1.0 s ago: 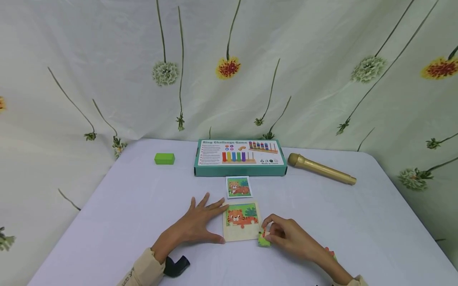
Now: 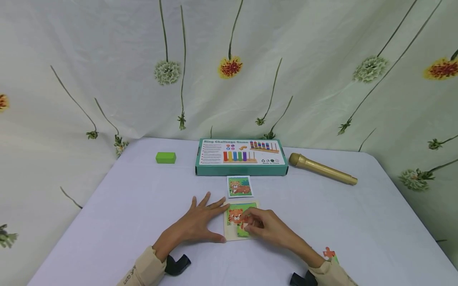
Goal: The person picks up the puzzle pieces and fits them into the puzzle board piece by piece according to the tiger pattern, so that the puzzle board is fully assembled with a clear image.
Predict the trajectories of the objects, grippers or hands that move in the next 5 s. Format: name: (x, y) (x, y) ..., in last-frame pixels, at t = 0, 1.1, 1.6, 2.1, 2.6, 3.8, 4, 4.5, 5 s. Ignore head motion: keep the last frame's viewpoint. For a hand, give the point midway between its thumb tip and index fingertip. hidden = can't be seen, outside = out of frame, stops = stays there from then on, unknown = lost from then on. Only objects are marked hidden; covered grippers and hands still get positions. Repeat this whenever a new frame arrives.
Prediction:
tiger puzzle piece with front paw and grass: (243, 230) (234, 228) stops
right hand: (234, 224) (226, 222) (225, 224) (224, 224) (224, 224) (225, 224) (225, 224) (227, 226) (229, 224)

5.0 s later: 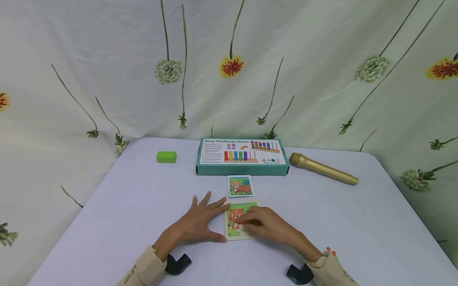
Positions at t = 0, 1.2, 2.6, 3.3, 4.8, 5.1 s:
tiger puzzle piece with belly and grass: (311, 251) (311, 251) (307, 249) (306, 243) (306, 237) (305, 234)
right hand: (230, 224) (290, 238) (297, 249) (299, 243) (297, 234) (298, 233)

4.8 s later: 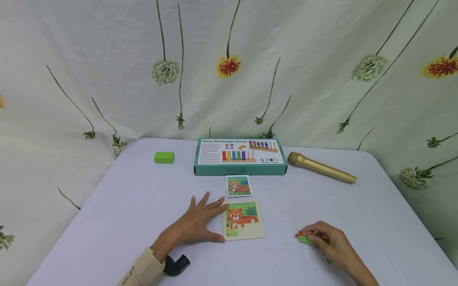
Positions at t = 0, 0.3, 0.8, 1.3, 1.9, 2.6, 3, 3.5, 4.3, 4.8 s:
tiger puzzle piece with belly and grass: (304, 237) (304, 234) (305, 233) (305, 236) (303, 232) (301, 231) (296, 230) (281, 227) (258, 227) (247, 228)
right hand: (295, 233) (296, 233) (297, 231) (296, 230) (296, 229) (295, 229) (291, 228) (277, 225) (254, 224) (245, 226)

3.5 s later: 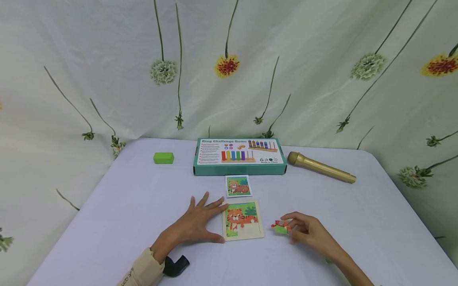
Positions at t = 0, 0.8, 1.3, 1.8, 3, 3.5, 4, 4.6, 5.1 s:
tiger puzzle piece with belly and grass: (281, 227) (257, 227) (247, 228) (243, 229) stops
right hand: (276, 225) (254, 225) (244, 226) (239, 227) (238, 227) (237, 227) (237, 229) stops

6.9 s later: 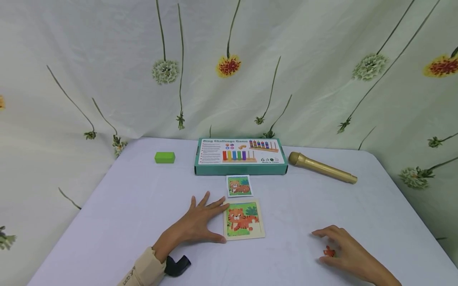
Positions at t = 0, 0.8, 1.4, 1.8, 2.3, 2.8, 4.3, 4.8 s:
tiger puzzle piece with hind leg and grass: (330, 253) (330, 252) (328, 249) (323, 239) (314, 233) (303, 229) (268, 223) (261, 227)
right hand: (304, 246) (317, 253) (315, 248) (310, 238) (302, 233) (293, 226) (259, 222) (253, 222)

